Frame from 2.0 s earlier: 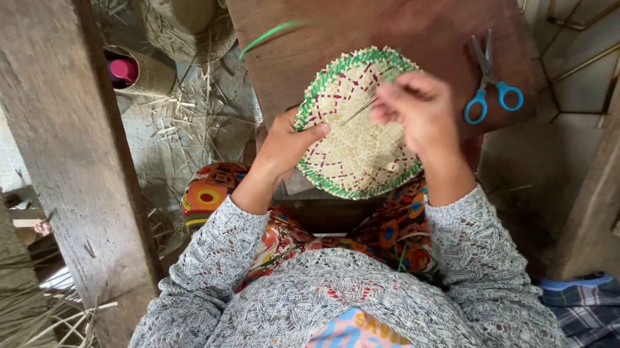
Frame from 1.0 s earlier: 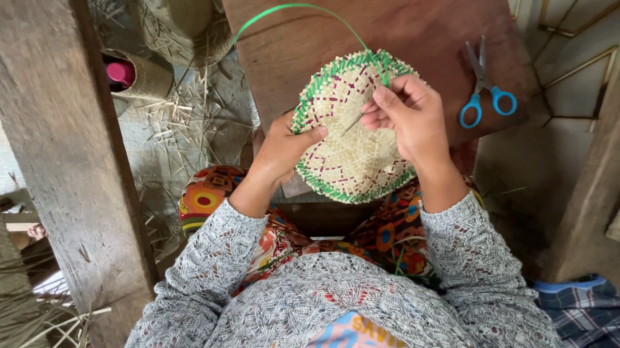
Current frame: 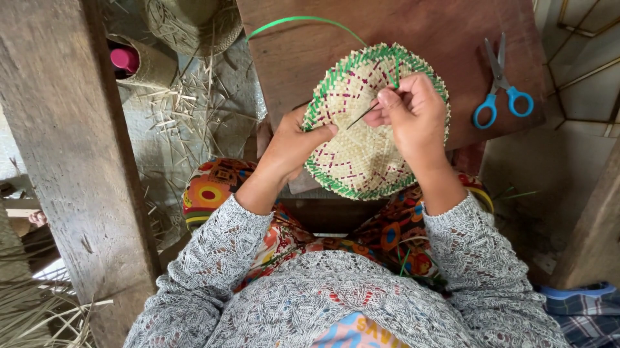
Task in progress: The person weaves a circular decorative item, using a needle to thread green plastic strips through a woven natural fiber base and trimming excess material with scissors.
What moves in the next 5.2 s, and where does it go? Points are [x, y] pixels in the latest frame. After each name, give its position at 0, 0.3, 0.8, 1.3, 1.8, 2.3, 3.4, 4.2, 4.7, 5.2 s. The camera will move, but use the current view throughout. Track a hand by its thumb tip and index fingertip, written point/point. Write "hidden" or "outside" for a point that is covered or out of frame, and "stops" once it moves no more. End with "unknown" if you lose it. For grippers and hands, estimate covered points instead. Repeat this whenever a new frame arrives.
long green plastic strip: [325, 20] [324, 29] [329, 23] [327, 30] [327, 38] [326, 42] [325, 43] [321, 41] stops
right hand: [385, 93]/[391, 94] [381, 95]/[390, 96] [398, 86]/[402, 89] [391, 90]/[394, 93] [386, 93]/[393, 94] [384, 96]/[390, 97] [385, 92]/[390, 94] [378, 94]/[384, 96] [376, 95]/[383, 97] [381, 93]/[387, 95]

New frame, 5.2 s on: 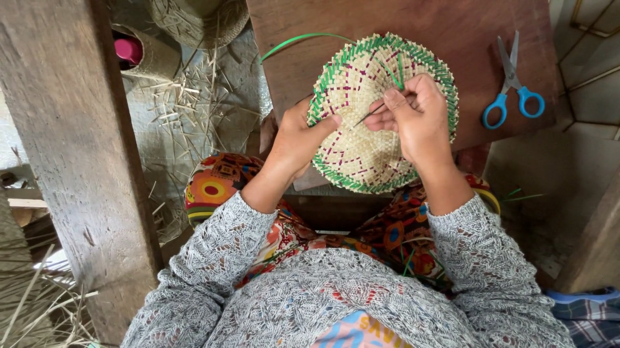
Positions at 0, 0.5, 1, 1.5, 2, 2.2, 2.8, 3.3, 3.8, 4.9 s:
round woven mat with green rim: [382, 114] [384, 115] [383, 117] [383, 118] [386, 115] [387, 115] [385, 114] [382, 116] [384, 107] [357, 175]
metal needle: [371, 113] [372, 116] [369, 117] [369, 119] [373, 116] [374, 115] [372, 115] [377, 116] [381, 106] [342, 160]
long green plastic strip: [327, 35] [327, 36] [325, 38] [323, 43] [320, 43] [321, 40] [307, 37] [514, 21] outside [442, 75]
left hand: [340, 116]/[337, 102] [342, 135]/[340, 119] [337, 136]/[335, 124] [343, 133]/[341, 118] [343, 136]/[342, 121] [341, 134]/[341, 119] [347, 137]/[343, 120] [344, 137]/[346, 121] [354, 139]/[349, 111] [424, 73]/[452, 29]
right hand: [390, 90]/[395, 93] [390, 90]/[395, 93] [387, 93]/[394, 95] [383, 96]/[390, 97] [384, 95]/[390, 96] [384, 93]/[391, 94] [386, 89]/[395, 90] [475, 51]/[479, 57] [405, 88]/[422, 83] [348, 137]/[347, 166]

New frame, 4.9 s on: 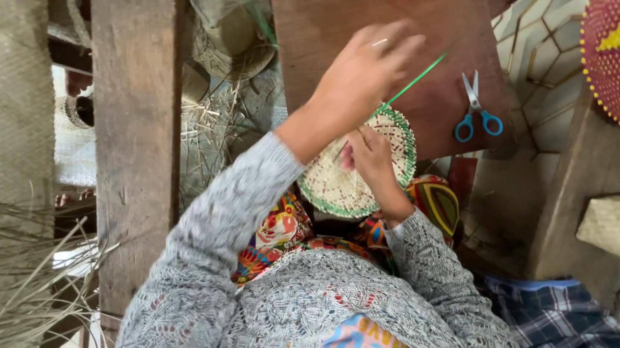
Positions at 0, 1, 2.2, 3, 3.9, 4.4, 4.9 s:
round woven mat with green rim: [355, 162] [352, 159] [370, 201] stops
metal needle: [343, 149] [352, 153] [417, 155] [356, 174] stops
long green plastic strip: [418, 77] [402, 61] [411, 53] [393, 57] [412, 90] [469, 116] [373, 121]
left hand: [405, 74]/[421, 40] [327, 166]/[314, 151] [422, 154]/[424, 147] [404, 84]/[415, 88] [377, 153]/[393, 144] [402, 163]/[397, 162] [368, 202]/[376, 209]
right hand: [349, 129]/[346, 153] [377, 135]/[366, 142] [445, 131]/[447, 131] [355, 198]/[354, 208] [419, 167]/[421, 149] [410, 169]/[409, 170] [391, 175]/[386, 172]

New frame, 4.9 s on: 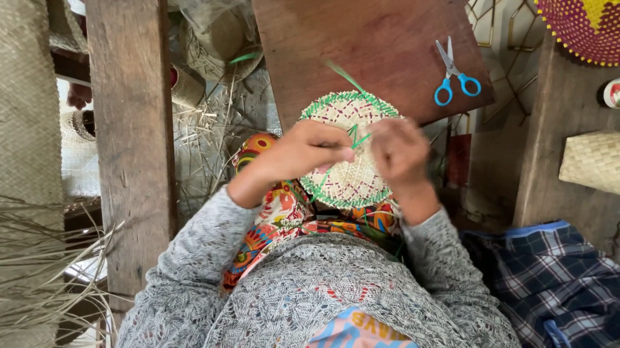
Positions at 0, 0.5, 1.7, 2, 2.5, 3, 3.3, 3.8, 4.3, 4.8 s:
round woven mat with green rim: [352, 153] [352, 153] [359, 152] [359, 159] [357, 164] [364, 182] [361, 189] [362, 180] [360, 188] [360, 180]
metal needle: [340, 136] [340, 136] [342, 148] [343, 151] [345, 177] [378, 193] [347, 208] [353, 204] [348, 206] [340, 210]
long green plastic strip: [347, 77] [311, 20] [371, 22] [358, 52] [385, 76] [448, 124] [405, 103] [459, 141] [317, 159] [307, 176]
left hand: [348, 152]/[357, 159] [262, 89]/[295, 54] [369, 112]/[358, 109] [349, 123]/[339, 118] [306, 172]/[305, 166] [327, 194]/[331, 187] [324, 200]/[327, 191] [324, 200]/[327, 191] [321, 196]/[323, 184] [320, 194]/[323, 181]
right hand: [372, 131]/[367, 129] [387, 131]/[388, 120] [378, 130]/[375, 125] [357, 134]/[355, 135] [358, 157]/[359, 154] [403, 156]/[405, 157] [376, 177]/[367, 176] [386, 179]/[375, 178] [378, 180]/[369, 181] [375, 184]/[366, 182]

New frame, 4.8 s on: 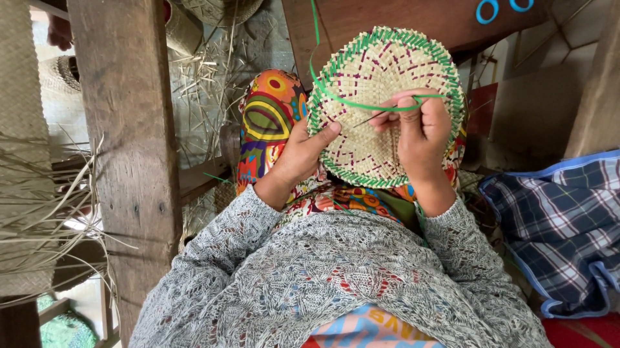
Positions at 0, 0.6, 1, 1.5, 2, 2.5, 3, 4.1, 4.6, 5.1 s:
round woven mat with green rim: [385, 108] [385, 112] [385, 111] [385, 112] [388, 118] stops
long green plastic strip: [326, 93] [334, 65] [319, 103] [329, 99] [324, 130] [329, 101] [326, 119] [332, 99] [325, 138] [330, 138]
left hand: [339, 122]/[342, 107] [343, 131]/[337, 112] [349, 132]/[340, 113] [348, 129]/[339, 112] [349, 135]/[343, 120] [349, 133]/[345, 118] [350, 133]/[345, 119] [347, 135]/[344, 121] [346, 138]/[341, 125] [348, 139]/[341, 126]
right hand: [410, 98]/[397, 100] [396, 101]/[386, 108] [389, 105]/[381, 111] [411, 94]/[400, 99] [404, 95]/[395, 99] [415, 88]/[403, 93] [412, 89]/[400, 96] [400, 88]/[390, 97] [398, 94]/[391, 101] [397, 93]/[390, 100]

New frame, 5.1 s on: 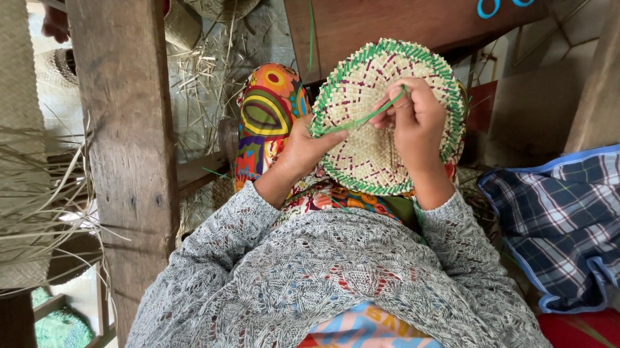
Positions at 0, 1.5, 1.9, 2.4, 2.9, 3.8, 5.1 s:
metal needle: [379, 115] [371, 118] [369, 123] [373, 118] [371, 122] stops
long green plastic strip: [329, 131] [325, 110] [325, 90] [325, 107] [326, 130] [328, 142] [326, 139]
right hand: [397, 87]/[389, 94] [390, 90]/[383, 99] [386, 96]/[379, 104] [393, 93]/[386, 100] [392, 96]/[385, 104] [387, 97]/[383, 104] [384, 100]/[379, 108]

